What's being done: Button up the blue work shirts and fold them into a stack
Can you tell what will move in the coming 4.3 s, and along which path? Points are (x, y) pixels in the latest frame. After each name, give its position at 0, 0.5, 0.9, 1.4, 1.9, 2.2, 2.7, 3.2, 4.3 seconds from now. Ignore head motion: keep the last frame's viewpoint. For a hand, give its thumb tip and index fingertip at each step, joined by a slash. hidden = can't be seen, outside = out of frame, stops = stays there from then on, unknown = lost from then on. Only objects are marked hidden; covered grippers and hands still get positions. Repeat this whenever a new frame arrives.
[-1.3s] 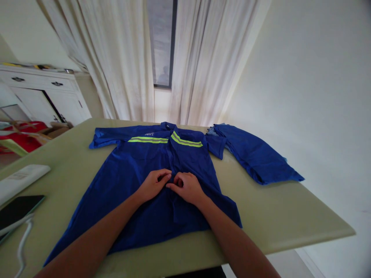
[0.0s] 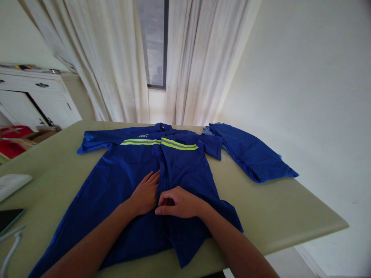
blue work shirt with yellow reflective stripes: (159, 170) (157, 171) (160, 170) (156, 176) stops
left hand: (162, 194)/(169, 181) (164, 193)/(171, 182) (166, 191)/(171, 180) (144, 266)/(152, 226) (144, 237)/(149, 220) (173, 213)/(171, 222) (156, 208)/(157, 194) (163, 199)/(164, 201) (161, 193)/(162, 194)
right hand: (156, 214)/(161, 211) (165, 191)/(166, 174) (175, 173)/(179, 164) (180, 177)/(175, 167) (178, 177)/(175, 169) (179, 176)/(177, 169) (165, 194)/(165, 192) (166, 201)/(169, 201) (168, 194)/(164, 187)

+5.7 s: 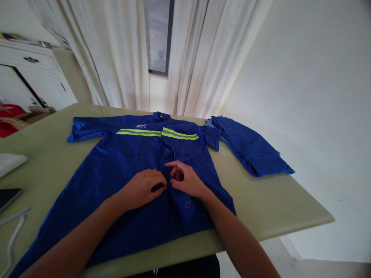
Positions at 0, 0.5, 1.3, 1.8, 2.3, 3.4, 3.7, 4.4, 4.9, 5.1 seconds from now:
left hand: (162, 188)/(165, 189) (162, 184)/(163, 186) (162, 185)/(163, 186) (162, 185)/(164, 186) (163, 184)/(164, 186) (166, 179)/(163, 179) (164, 180)/(161, 177) (164, 180)/(157, 175) (159, 171)/(159, 161) (155, 173)/(164, 163)
right hand: (169, 184)/(164, 168) (168, 186)/(161, 171) (168, 187)/(161, 179) (168, 187)/(161, 176) (168, 186)/(161, 178) (166, 183)/(160, 175) (166, 182)/(159, 176) (164, 186)/(159, 175) (165, 175)/(162, 172) (167, 173)/(165, 174)

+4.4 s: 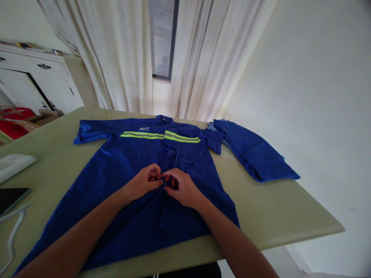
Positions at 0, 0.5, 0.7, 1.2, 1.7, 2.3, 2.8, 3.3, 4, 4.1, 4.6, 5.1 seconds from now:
blue work shirt with yellow reflective stripes: (159, 164) (159, 165) (159, 167) (159, 182) stops
left hand: (166, 181)/(159, 176) (160, 172)/(161, 162) (157, 175)/(166, 165) (161, 188)/(166, 181) (165, 177)/(169, 177) (167, 173)/(167, 176) (168, 176)/(170, 177) (166, 177)/(168, 177) (166, 176)/(167, 175) (166, 176)/(168, 175) (167, 175)/(168, 172) (167, 173)/(165, 169)
right hand: (166, 188)/(161, 176) (166, 177)/(164, 174) (169, 174)/(167, 176) (168, 170)/(171, 173) (169, 184)/(171, 177) (172, 176)/(172, 177) (172, 176)/(172, 176) (171, 177)/(171, 176) (172, 174)/(170, 176) (172, 175)/(170, 175) (170, 177)/(168, 176) (170, 178)/(167, 179)

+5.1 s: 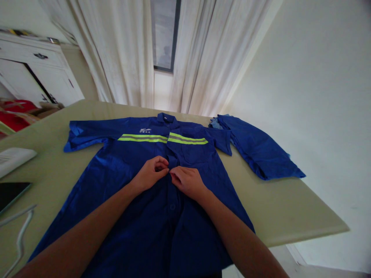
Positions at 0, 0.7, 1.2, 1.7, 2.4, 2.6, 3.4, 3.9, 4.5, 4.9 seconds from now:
blue work shirt with yellow reflective stripes: (163, 178) (163, 179) (163, 179) (163, 178) (161, 195) (163, 206) (164, 195) stops
left hand: (170, 170)/(168, 166) (169, 171)/(166, 165) (171, 171)/(168, 167) (167, 166)/(170, 157) (157, 230)/(168, 206) (164, 247)/(176, 221) (171, 167)/(171, 168) (169, 169)/(173, 169) (169, 168)/(170, 168) (169, 168)/(171, 166)
right hand: (173, 175)/(169, 176) (171, 178)/(169, 175) (172, 178)/(172, 176) (176, 171)/(173, 165) outside/(182, 240) (178, 225)/(181, 211) (178, 169)/(175, 168) (175, 169)/(174, 168) stops

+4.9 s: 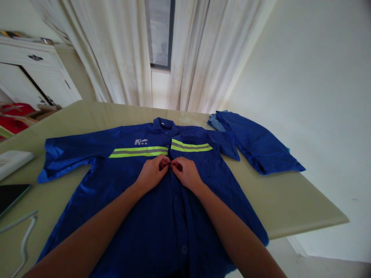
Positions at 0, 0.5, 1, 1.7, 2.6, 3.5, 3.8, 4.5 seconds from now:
left hand: (168, 166)/(170, 163) (170, 163)/(168, 159) (170, 163)/(169, 159) (169, 164)/(169, 158) (165, 162)/(167, 152) (166, 164)/(171, 165) (176, 142)/(179, 147) (168, 125)/(171, 122)
right hand: (172, 166)/(170, 165) (174, 164)/(173, 164) (173, 166)/(171, 166) (173, 171)/(172, 168) (180, 166)/(176, 156) (180, 159)/(178, 148) (182, 155)/(179, 147) (165, 163)/(166, 152)

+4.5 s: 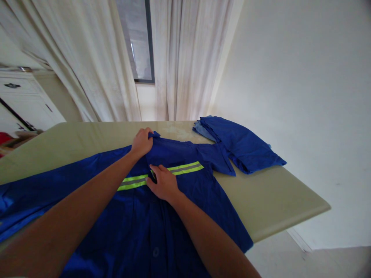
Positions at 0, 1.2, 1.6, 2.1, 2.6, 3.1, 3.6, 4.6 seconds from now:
left hand: (150, 137)/(153, 134) (140, 147)/(146, 146) (144, 174)/(149, 173) (148, 176)/(158, 169) (151, 173)/(153, 172) stops
right hand: (148, 177)/(150, 165) (146, 182)/(147, 170) (161, 176)/(153, 169) (153, 174)/(158, 171) (158, 171)/(155, 169) stops

